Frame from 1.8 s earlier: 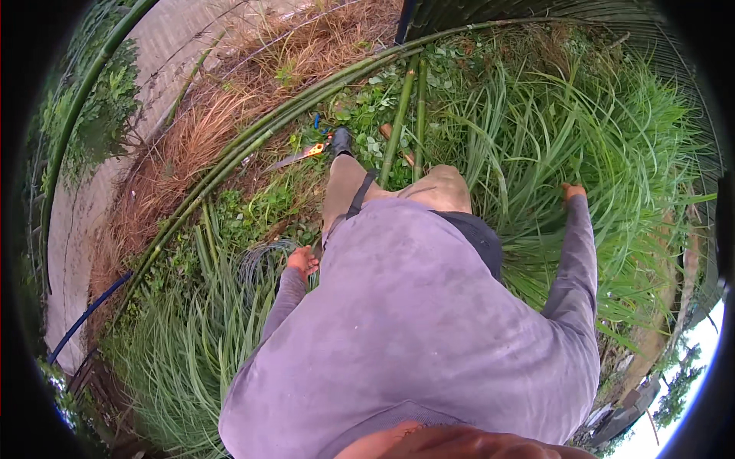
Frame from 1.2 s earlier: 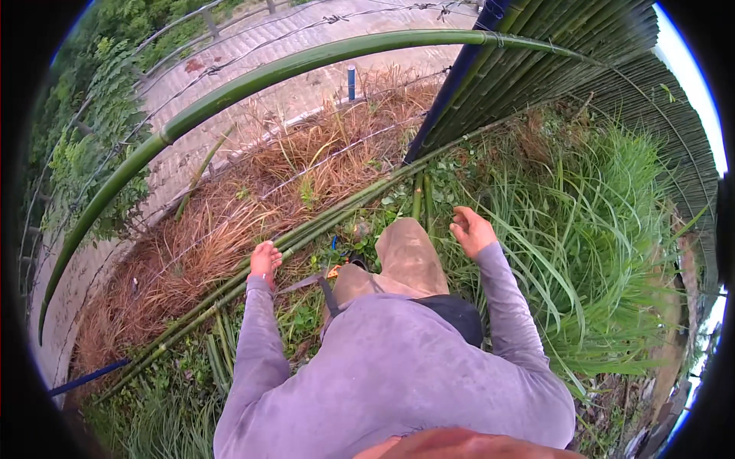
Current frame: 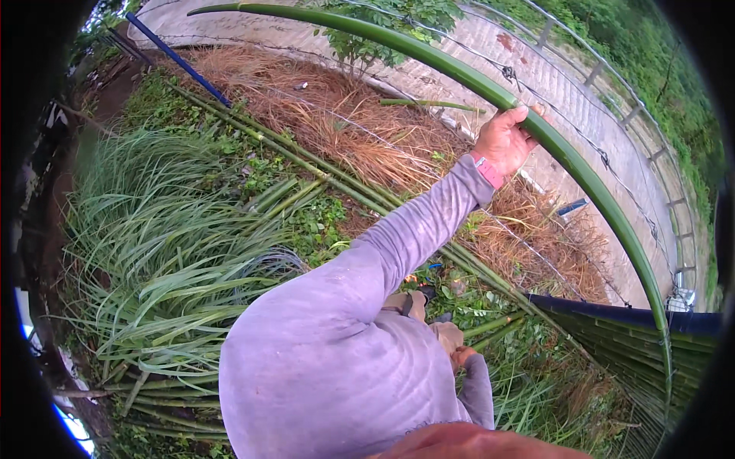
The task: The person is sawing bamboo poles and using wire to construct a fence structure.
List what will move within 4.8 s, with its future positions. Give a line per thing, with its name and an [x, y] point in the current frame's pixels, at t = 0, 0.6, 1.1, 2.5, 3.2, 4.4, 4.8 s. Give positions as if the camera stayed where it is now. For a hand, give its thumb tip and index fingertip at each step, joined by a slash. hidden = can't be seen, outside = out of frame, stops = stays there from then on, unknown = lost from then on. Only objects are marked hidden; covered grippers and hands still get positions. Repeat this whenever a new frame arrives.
left hand: [522, 109]/[528, 106] [519, 109]/[526, 106] [524, 111]/[530, 107] [326, 15]/[327, 18] [345, 34]/[348, 33] [392, 275]/[397, 275] [400, 262]/[400, 265]
right hand: [449, 352]/[456, 347] [430, 340]/[427, 327] [430, 330]/[433, 325] [459, 366]/[460, 360] [460, 345]/[463, 343] [440, 368]/[467, 351] [440, 372]/[470, 352]

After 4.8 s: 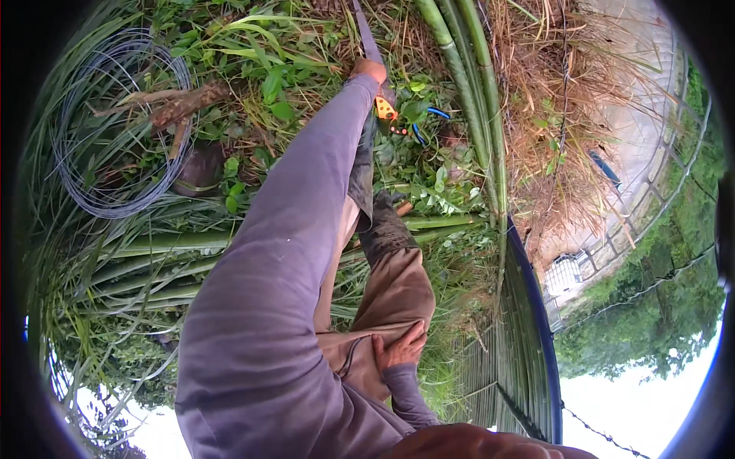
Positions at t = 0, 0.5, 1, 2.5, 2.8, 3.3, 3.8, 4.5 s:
pruning saw with orange handle: [376, 69] [389, 77] [206, 129] hidden hidden hidden hidden hidden
left hand: [382, 62]/[378, 65] [399, 79]/[387, 80] [164, 77]/[178, 71] unknown
right hand: [376, 333]/[426, 321] [379, 325]/[429, 307] [422, 292]/[504, 230] unknown

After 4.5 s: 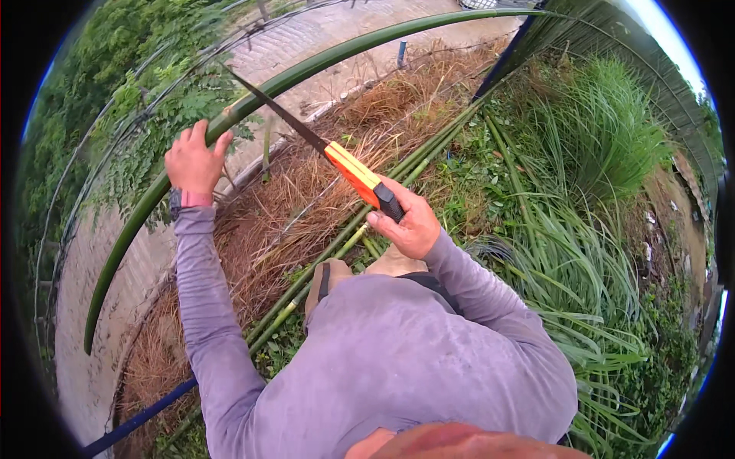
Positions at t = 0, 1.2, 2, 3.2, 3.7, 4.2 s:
pruning saw with orange handle: [318, 143] [304, 188] [270, 140] [264, 147] [275, 157] [285, 172]
short green bamboo end piece: [136, 220] [126, 233] [132, 234] [122, 234] stops
left hand: [231, 126]/[207, 117] [233, 111]/[207, 115] [242, 102]/[210, 123] [207, 127]/[207, 117] stops
right hand: [375, 215]/[376, 177] [352, 264]/[356, 229] [309, 204]/[316, 168] [309, 200]/[311, 166] [316, 212]/[318, 178] [327, 223]/[327, 187]

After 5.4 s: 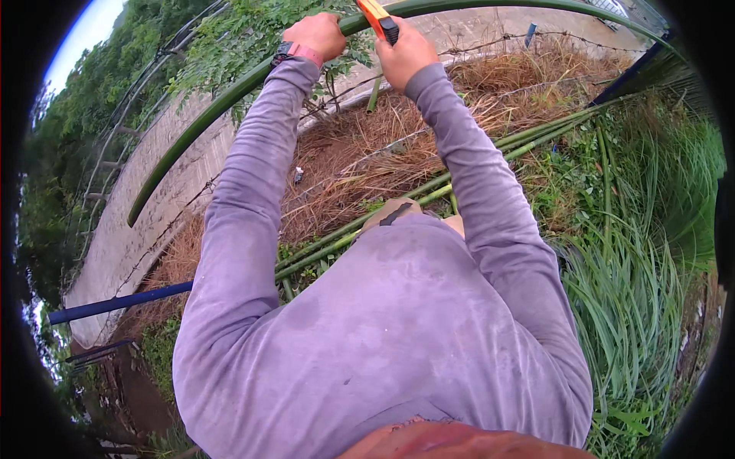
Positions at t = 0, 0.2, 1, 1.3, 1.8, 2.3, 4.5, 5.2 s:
pruning saw with orange handle: [367, 7] [397, 73] [371, 23] [382, 38] [376, 20] [367, 11] [374, 37] [392, 55]
short green bamboo end piece: [222, 103] [214, 110] [212, 110] [209, 111] [211, 106] [218, 103] hidden [327, 23]
left hand: [331, 34]/[334, 22] [323, 38]/[326, 26] [342, 36]/[338, 35] [352, 43]/[349, 41] [350, 39]/[346, 37] [349, 36]/[345, 36] unknown
right hand: [383, 50]/[392, 31] [427, 132]/[434, 100] [399, 66]/[406, 45] [415, 95]/[422, 69] [397, 64]/[402, 39] [384, 48]/[389, 30] [413, 96]/[417, 68] [425, 114]/[433, 84]

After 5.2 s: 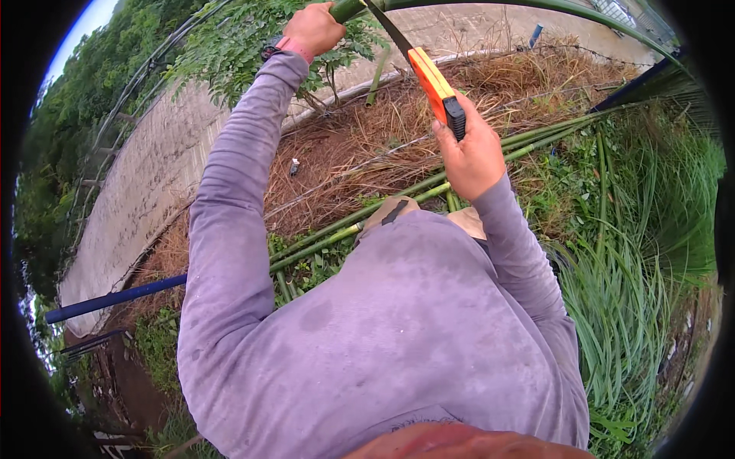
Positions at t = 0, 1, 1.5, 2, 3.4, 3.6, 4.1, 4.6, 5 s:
pruning saw with orange handle: [411, 53] [442, 94] [473, 53] [471, 46] [636, 202] [593, 208] [541, 233] [533, 204] [525, 180]
short green bamboo end piece: [342, 10] [330, 16] [255, 139] [314, 235] [290, 296] stops
left hand: [362, 30]/[358, 27] [348, 38]/[343, 29] [449, 121]/[442, 117] [435, 181]/[427, 177] [369, 256]/[368, 261] [381, 263]/[380, 263] [375, 244]/[376, 247] [377, 223]/[380, 232] [417, 282]/[415, 285]
right hand: [440, 117]/[450, 87] [493, 167]/[498, 135] [553, 117]/[547, 104] [532, 82]/[528, 73] [638, 214]/[635, 217] [580, 206]/[582, 211] [535, 234]/[541, 240] [531, 210]/[538, 216] [533, 179]/[540, 184]

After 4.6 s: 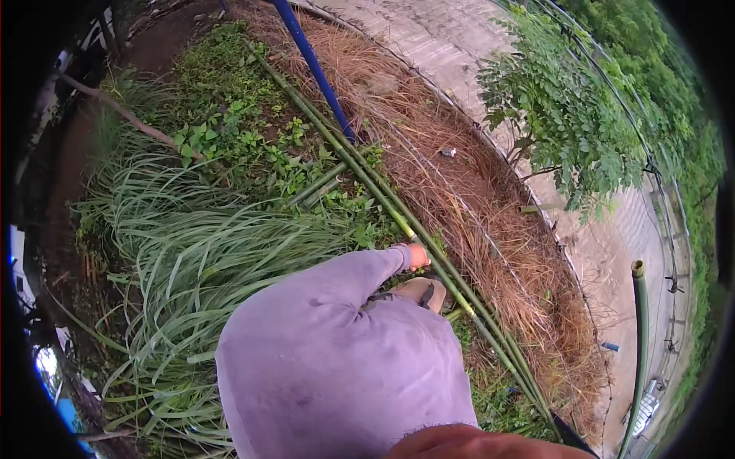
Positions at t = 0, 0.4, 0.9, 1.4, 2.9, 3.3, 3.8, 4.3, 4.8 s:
pruning saw with orange handle: [473, 386] [493, 374] [466, 402] [442, 412] [447, 397] [454, 405] [458, 396] [445, 413] [449, 418]
left hand: [430, 258]/[421, 261] [380, 305]/[376, 304] [355, 318]/[353, 315] [441, 290]/[438, 289] [382, 275]/[381, 275] [406, 293]/[403, 292] [375, 257]/[376, 252] [449, 288]/[446, 287] [454, 273]/[454, 271]
right hand: [469, 387]/[464, 394] [496, 381]/[493, 388] [465, 408]/[460, 417] [441, 413]/[439, 420] [445, 404]/[443, 410] [451, 409]/[446, 418] [450, 405]/[446, 408] [437, 417]/[433, 418] [444, 418]/[435, 421]

